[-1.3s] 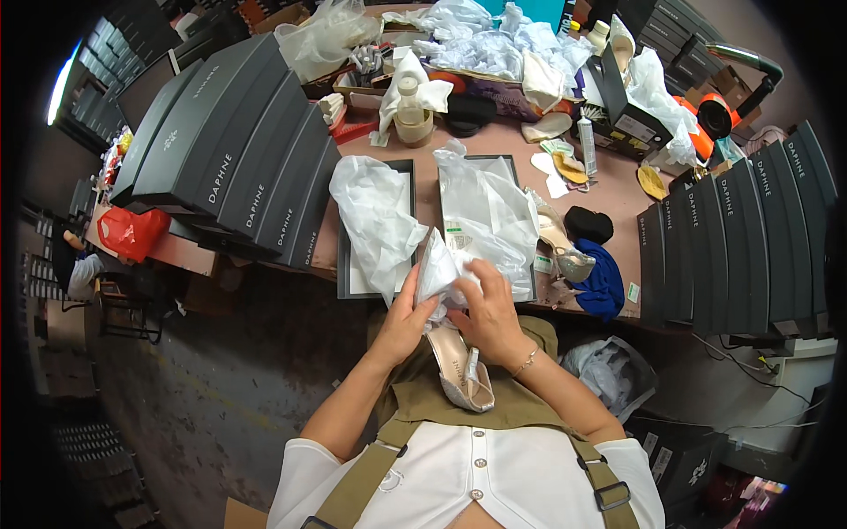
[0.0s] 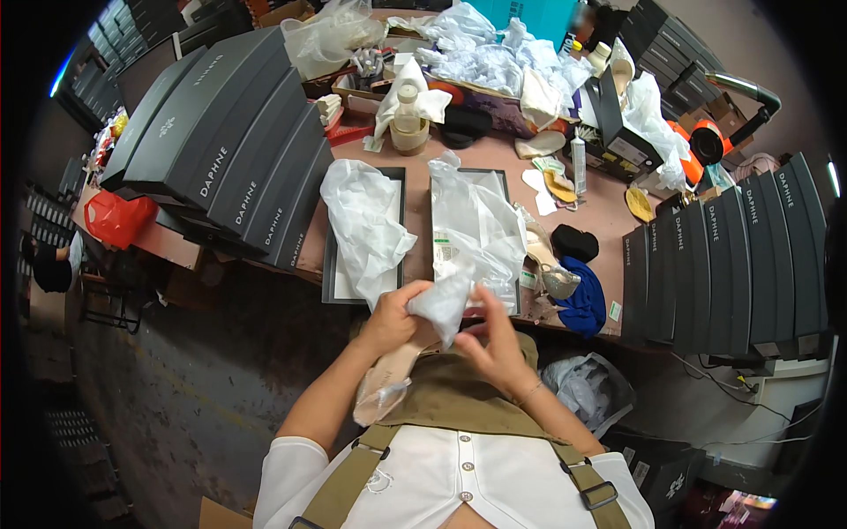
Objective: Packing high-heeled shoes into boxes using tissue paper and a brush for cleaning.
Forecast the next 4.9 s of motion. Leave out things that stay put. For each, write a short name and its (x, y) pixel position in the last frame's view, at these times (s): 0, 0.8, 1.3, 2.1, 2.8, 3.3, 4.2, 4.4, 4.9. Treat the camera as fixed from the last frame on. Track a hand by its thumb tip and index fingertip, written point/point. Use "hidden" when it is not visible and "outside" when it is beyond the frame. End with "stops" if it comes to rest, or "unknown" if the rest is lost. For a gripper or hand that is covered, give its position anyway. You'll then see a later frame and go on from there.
glittery high-heeled shoe with wrapped toe: (414, 341) (414, 342) (379, 223) (390, 225) stops
translucent white tissue wrapping sheet: (474, 227) (474, 227) (474, 225) (449, 288) (459, 251) (444, 255) (449, 307) (452, 308) (422, 309)
left hand: (430, 314)/(438, 290) (409, 322)/(424, 281) (401, 227)/(396, 189) (398, 292)/(414, 274) (442, 253)/(464, 260) (442, 253)/(439, 247) (348, 275)/(351, 274) (355, 265)/(355, 268) (372, 266)/(368, 268)
right hand: (459, 339)/(479, 285) (437, 333)/(434, 277) (488, 268)/(494, 260) (515, 268)/(518, 259) (471, 337)/(467, 327) (453, 364)/(449, 340) (562, 325)/(560, 321) (561, 339)/(564, 340) (451, 316)/(451, 294)

